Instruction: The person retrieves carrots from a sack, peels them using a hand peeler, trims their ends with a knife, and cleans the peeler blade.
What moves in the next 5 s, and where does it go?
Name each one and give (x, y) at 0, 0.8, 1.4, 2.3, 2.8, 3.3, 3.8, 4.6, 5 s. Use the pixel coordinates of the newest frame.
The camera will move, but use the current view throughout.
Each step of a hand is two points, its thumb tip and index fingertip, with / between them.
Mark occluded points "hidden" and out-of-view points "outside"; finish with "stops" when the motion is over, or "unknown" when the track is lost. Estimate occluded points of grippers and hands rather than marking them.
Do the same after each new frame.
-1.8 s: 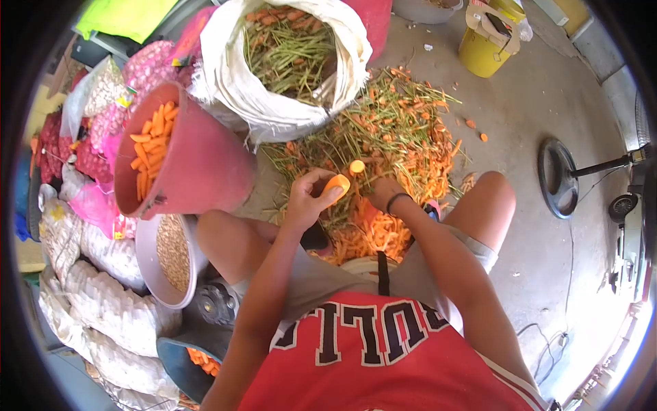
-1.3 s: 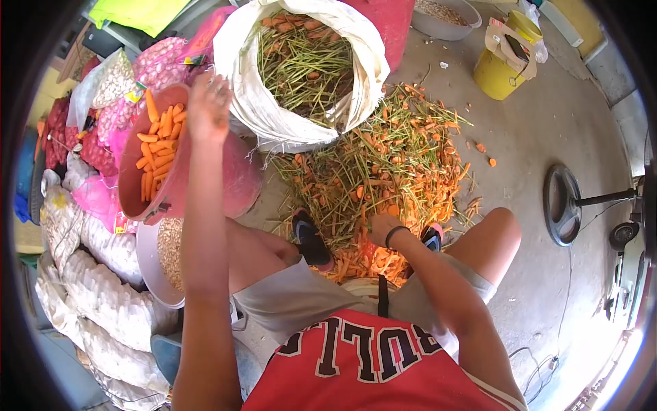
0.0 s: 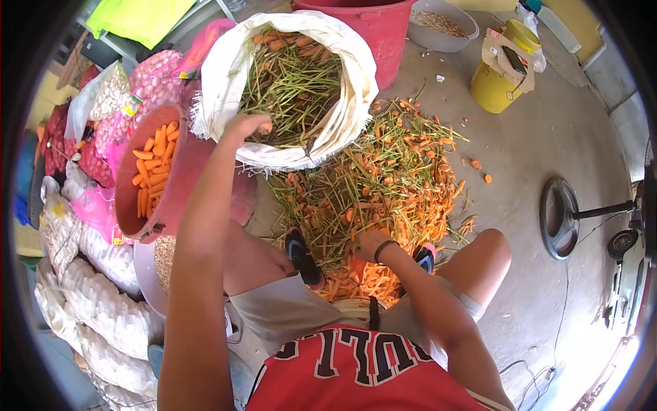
long carrot: (263, 127) (336, 237) (335, 251) (333, 270) (329, 270) (324, 267) stops
orange plastic peeler: (358, 265) (365, 258) (368, 257) (373, 230) (374, 229) (370, 231) (343, 262) (350, 253) (354, 248)
green-handled knife: (355, 246) (382, 237) (381, 232) (401, 219) (406, 217) (408, 221) (375, 251) (383, 241) (386, 238)
left hand: (270, 121)/(265, 123) (349, 236)/(344, 225) (337, 256)/(311, 222) (337, 250)/(347, 238) (333, 249)/(343, 239) (326, 246)/(340, 239) (324, 237)/(338, 230) (325, 237)/(340, 236) (325, 239)/(340, 237)
right hand: (355, 253)/(365, 248) (377, 240)/(379, 233) (377, 242)/(381, 234) (375, 232)/(387, 207) (375, 229)/(393, 204) (373, 232)/(391, 209) (347, 264)/(360, 235) (353, 254)/(366, 226) (355, 251)/(371, 225)

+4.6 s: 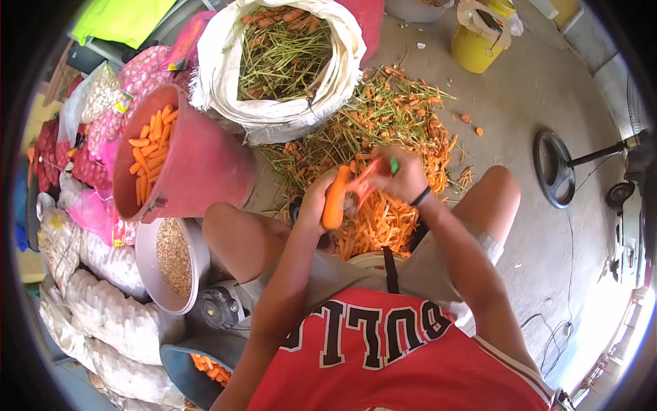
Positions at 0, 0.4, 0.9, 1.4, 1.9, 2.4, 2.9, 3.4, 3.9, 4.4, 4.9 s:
long carrot: (335, 199) (336, 201) (335, 200) (334, 206) (337, 206) (342, 211) (341, 193) (348, 180) (350, 185) (136, 133) hidden
orange plastic peeler: (363, 181) (367, 176) (352, 206) (360, 182) (379, 156) (380, 161) (366, 197) (363, 201) (385, 205) (378, 215) (373, 217)
green-handled knife: (394, 164) (396, 162) (375, 186) (386, 165) (407, 142) (406, 145) (381, 174) (371, 180) hidden hidden hidden
left hand: (337, 168)/(350, 168) (337, 171)/(351, 170) (334, 170)/(347, 170) (335, 175)/(346, 178) (339, 176)/(349, 180) (356, 187)/(360, 178) (339, 186)/(346, 169) (359, 177)/(353, 174) (355, 186)/(351, 176) (163, 100)/(171, 88) (247, 102)/(252, 97)
right hand: (366, 181)/(376, 151) (368, 179)/(380, 152) (353, 208)/(359, 174) (362, 184)/(372, 156) (380, 152)/(397, 131) (388, 153)/(400, 137) (375, 175)/(373, 170) (367, 186)/(370, 176) (383, 182)/(387, 180) (378, 197)/(381, 194) (373, 196)/(375, 193)

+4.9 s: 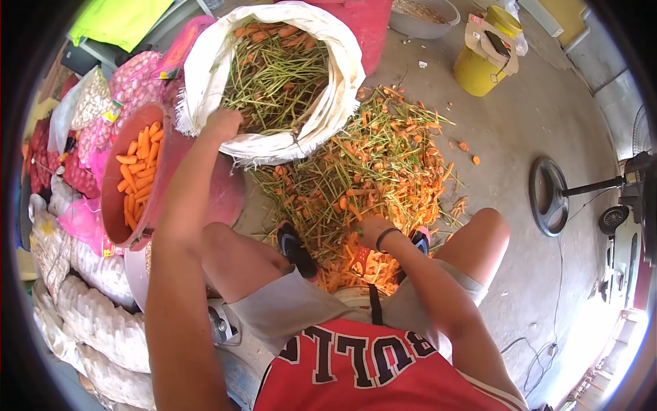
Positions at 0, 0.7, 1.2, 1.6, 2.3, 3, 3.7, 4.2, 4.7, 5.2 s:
stubby carrot: hidden hidden (211, 86) (248, 212) (337, 228) (338, 234) (333, 245) (329, 254) stops
orange plastic peeler: (360, 259) (362, 258) (356, 246) (336, 236) (352, 238) (348, 253) (348, 243) (359, 225) (372, 208) (356, 235)
green-handled knife: hidden (361, 232) (363, 227) (366, 221) (364, 227) (362, 233) (375, 222) (388, 209) (406, 195) (384, 221)
left hand: (234, 130)/(240, 124) (240, 135)/(242, 133) (200, 82)/(203, 72) (250, 223)/(231, 208) (319, 233)/(321, 223) (350, 234)/(348, 227) (335, 226)/(342, 217) (330, 232)/(341, 227) (330, 232)/(341, 229) (328, 227)/(338, 222)
right hand: (361, 238)/(364, 233) (365, 241)/(368, 236) (357, 228)/(359, 221) (351, 221)/(349, 213) (359, 228)/(364, 221) (355, 237)/(356, 226) (353, 240)/(360, 213) (362, 225)/(374, 198) (377, 205)/(394, 182) (356, 235)/(369, 207)

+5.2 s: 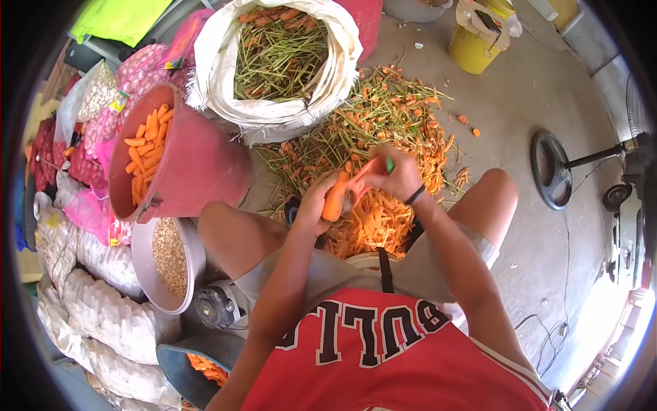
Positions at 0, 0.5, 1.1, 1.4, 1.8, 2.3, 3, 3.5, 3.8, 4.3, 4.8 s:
stubby carrot: (335, 198) (335, 201) (335, 203) (334, 208) (336, 207) (337, 207) (326, 191) (332, 186) (341, 187) (339, 181) (139, 154)
orange plastic peeler: (362, 180) (353, 195) (369, 168) (373, 162) (369, 168) (375, 160) (367, 178) (344, 219) (327, 207) (292, 184) (251, 156)
green-handled knife: (389, 164) (377, 176) (400, 154) (401, 147) (395, 152) (404, 148) (389, 163) (362, 181) (359, 184) (358, 189) (389, 169)
left hand: (335, 175)/(345, 171) (337, 175)/(346, 173) (336, 179)/(345, 179) (334, 182)/(343, 184) (339, 181)/(348, 179) (339, 182)/(349, 185) (318, 169)/(331, 168) (321, 172)/(328, 163) (326, 172)/(338, 170) (324, 174)/(335, 173) (185, 138)/(201, 115)
right hand: (363, 180)/(374, 152) (356, 192)/(361, 162) (373, 164)/(385, 142) (377, 156)/(390, 134) (369, 167)/(384, 140) (375, 162)/(391, 139) (365, 177)/(381, 164) (350, 189)/(362, 175) (340, 203)/(357, 177) (342, 198)/(359, 186) (368, 167)/(374, 160)

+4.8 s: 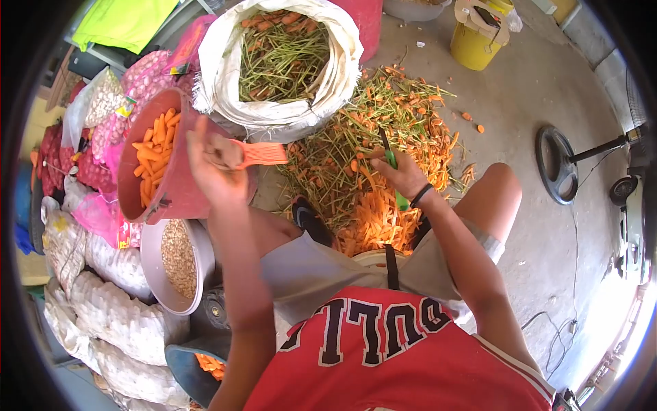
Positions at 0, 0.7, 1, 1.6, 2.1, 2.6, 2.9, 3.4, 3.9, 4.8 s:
orange plastic peeler: (257, 154) (373, 182) (376, 183) (367, 206) (310, 192) (285, 193) (285, 195) (288, 196) stops
green-handled knife: (392, 164) (413, 181) (418, 182) (399, 191) (385, 215) (360, 230) (358, 226) (356, 226) (368, 214) (366, 210)
left hand: (192, 137)/(208, 116) (344, 178)/(355, 186) (345, 186)/(358, 185) (378, 210)/(385, 210) (282, 177)/(327, 181) (246, 186)/(300, 182) (243, 193)/(300, 185) (247, 195)/(305, 186) (250, 189)/(305, 186) (252, 189)/(306, 187)
right hand: (371, 163)/(378, 157) (390, 176)/(391, 167) (394, 176)/(394, 168) (380, 188)/(375, 172) (357, 211)/(355, 218) (356, 222)/(353, 225) (351, 228)/(358, 235) (350, 233)/(358, 238) (358, 216)/(367, 223) (358, 214)/(370, 222)

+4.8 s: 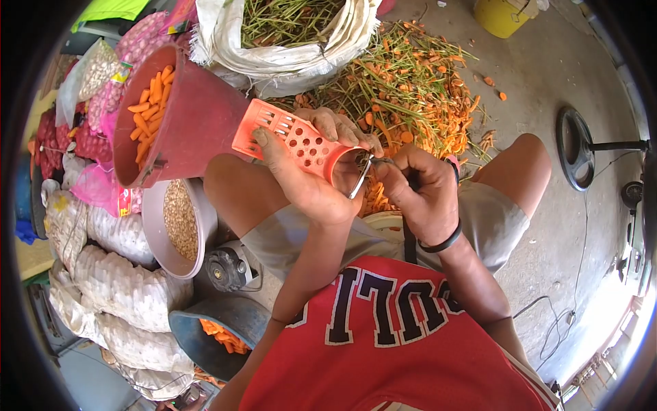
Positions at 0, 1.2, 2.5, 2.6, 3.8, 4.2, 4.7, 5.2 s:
orange plastic peeler: (300, 142) (297, 142) (296, 131) (293, 120) (296, 139) stops
green-handled knife: (391, 167) (380, 190) (368, 180) (406, 193) (365, 183) (373, 167) (358, 185) (360, 181)
left hand: (247, 138)/(317, 135) (242, 136)/(316, 130) (242, 126)/(318, 123) (251, 112)/(312, 111) (246, 137)/(318, 122) (242, 137)/(315, 121) (248, 138)/(318, 125) (238, 146)/(316, 126)
right hand: (381, 172)/(394, 182) (367, 195)/(381, 204) (358, 185)/(365, 197) (395, 153)/(393, 168) (362, 188)/(368, 193) (368, 178)/(372, 182) (359, 189)/(361, 192) (360, 188)/(362, 196)

